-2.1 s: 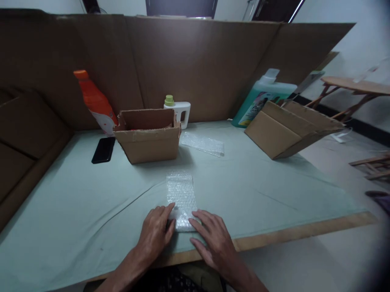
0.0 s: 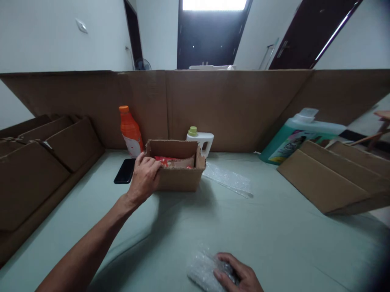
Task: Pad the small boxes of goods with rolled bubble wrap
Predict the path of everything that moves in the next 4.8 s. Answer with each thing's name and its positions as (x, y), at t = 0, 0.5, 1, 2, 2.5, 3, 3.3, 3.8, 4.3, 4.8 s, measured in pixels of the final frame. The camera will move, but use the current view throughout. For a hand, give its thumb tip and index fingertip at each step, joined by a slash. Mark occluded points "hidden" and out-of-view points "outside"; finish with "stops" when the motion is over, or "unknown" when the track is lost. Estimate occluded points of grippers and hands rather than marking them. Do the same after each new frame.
small cardboard box with red and pink packets: (175, 168) (160, 207) (156, 205) (154, 202) (172, 202) (194, 224) (106, 220) (77, 194) (98, 155) (100, 149)
bubble wrap strip: (208, 270) (181, 237) (160, 211) (65, 142) stops
left hand: (157, 168)/(163, 167) (133, 237)/(142, 232) (129, 238)/(138, 229) (111, 234)/(87, 214) (150, 221)/(140, 199) (154, 267)/(140, 227) (77, 266)/(57, 254) (79, 235)/(43, 228) (100, 170)/(80, 170) (93, 160)/(86, 160)

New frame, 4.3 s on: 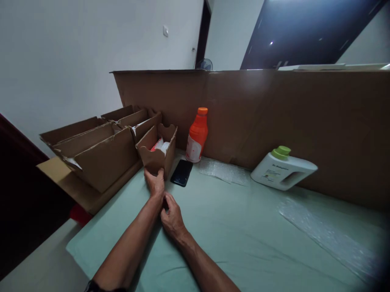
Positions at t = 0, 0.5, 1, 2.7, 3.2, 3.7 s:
left hand: (163, 169)/(147, 162) (157, 156)/(151, 154) (159, 178)/(150, 171) unknown
right hand: (162, 209)/(157, 193) (161, 208)/(157, 196) (159, 209)/(153, 204) unknown

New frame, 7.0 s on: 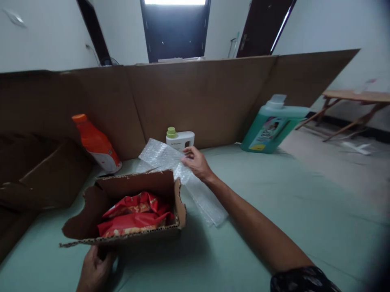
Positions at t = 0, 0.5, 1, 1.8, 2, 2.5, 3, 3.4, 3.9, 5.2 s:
small cardboard box with red snack bags: (131, 213) (132, 216) (145, 195) (155, 188) stops
wide bubble wrap sheet: (204, 199) (204, 199) (204, 199) (204, 199) (204, 199) (216, 269) (224, 251) (222, 266) (225, 238) (225, 238)
bubble wrap strip: (163, 156) (207, 215) (207, 215) outside outside outside outside outside outside hidden
left hand: (113, 246)/(111, 244) (114, 247)/(111, 242) (129, 226)/(128, 214) outside/(169, 281) outside outside/(174, 265) outside/(133, 267) outside/(126, 256) (65, 271)/(70, 268) unknown
right hand: (182, 160)/(182, 153) (227, 216)/(224, 213) (184, 211)/(178, 197) (241, 237)/(244, 244) (226, 232)/(224, 224) (215, 213)/(217, 213) (238, 219)/(238, 203) (209, 243)/(203, 226) (183, 247)/(174, 235) (200, 238)/(192, 233)

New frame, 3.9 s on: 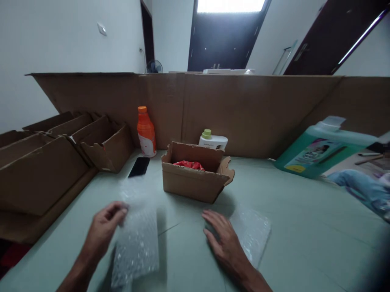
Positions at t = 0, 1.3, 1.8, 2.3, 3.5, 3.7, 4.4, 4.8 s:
small cardboard box with red snack bags: (195, 173) (195, 173) (195, 172) (182, 176) (187, 169) stops
wide bubble wrap sheet: (251, 235) (251, 235) (251, 235) (251, 235) (251, 235) (251, 235) (201, 255) (199, 271)
right hand: (206, 228)/(199, 216) (222, 226)/(216, 219) (218, 204)/(222, 186) (202, 204)/(204, 188) (205, 184)/(203, 175) (207, 193)/(206, 183) (242, 238)/(237, 239) (203, 284)/(195, 264)

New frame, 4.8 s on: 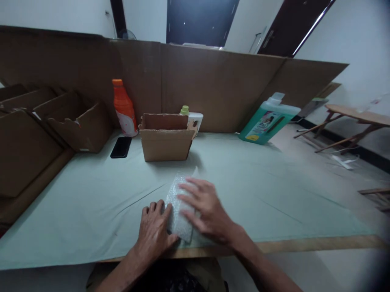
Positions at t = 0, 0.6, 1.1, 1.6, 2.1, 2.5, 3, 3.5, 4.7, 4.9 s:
wide bubble wrap sheet: (182, 207) (196, 214) (174, 209) (168, 207) (168, 202) (171, 200) (171, 202) (171, 209) (166, 201) (167, 204)
left hand: (175, 226)/(172, 209) (159, 217)/(164, 200) (147, 189)/(152, 178) (151, 205)/(167, 196) (145, 237)/(157, 221) (144, 201)/(148, 193) (143, 199)/(142, 199) (156, 187)/(165, 176) (158, 216)/(161, 202) (160, 229)/(163, 209)
right hand: (184, 208)/(178, 199) (233, 209)/(220, 202) (207, 213)/(201, 209) (194, 222)/(186, 213) (199, 217)/(191, 215) (192, 204)/(190, 190) (190, 195)/(191, 194) (181, 227)/(174, 220) (179, 223)/(170, 214) (177, 218)/(169, 213)

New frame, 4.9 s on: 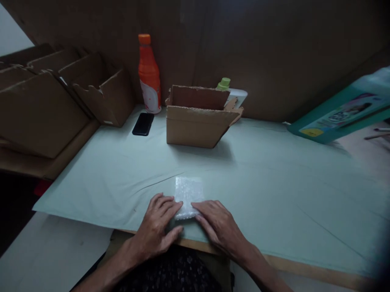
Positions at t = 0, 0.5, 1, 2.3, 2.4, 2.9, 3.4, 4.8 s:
small cardboard box with red snack bags: (197, 118) (197, 118) (197, 118) (198, 157) (197, 157) (197, 160) (204, 167) (69, 133)
wide bubble wrap sheet: (188, 198) (190, 205) (205, 202) hidden hidden (222, 159) stops
left hand: (178, 222)/(184, 203) (176, 200)/(179, 182) (189, 190)/(193, 163) (175, 173)/(183, 175) (177, 174)/(184, 175) (146, 179)/(133, 152) (169, 188)/(156, 164) (91, 163)/(64, 156)
right hand: (197, 215)/(189, 206) (194, 202)/(194, 195) (215, 199)/(211, 197) (213, 155)/(212, 157) (213, 157)/(210, 161) (293, 178)/(288, 169) (221, 186)/(221, 183) (114, 156)/(108, 147)

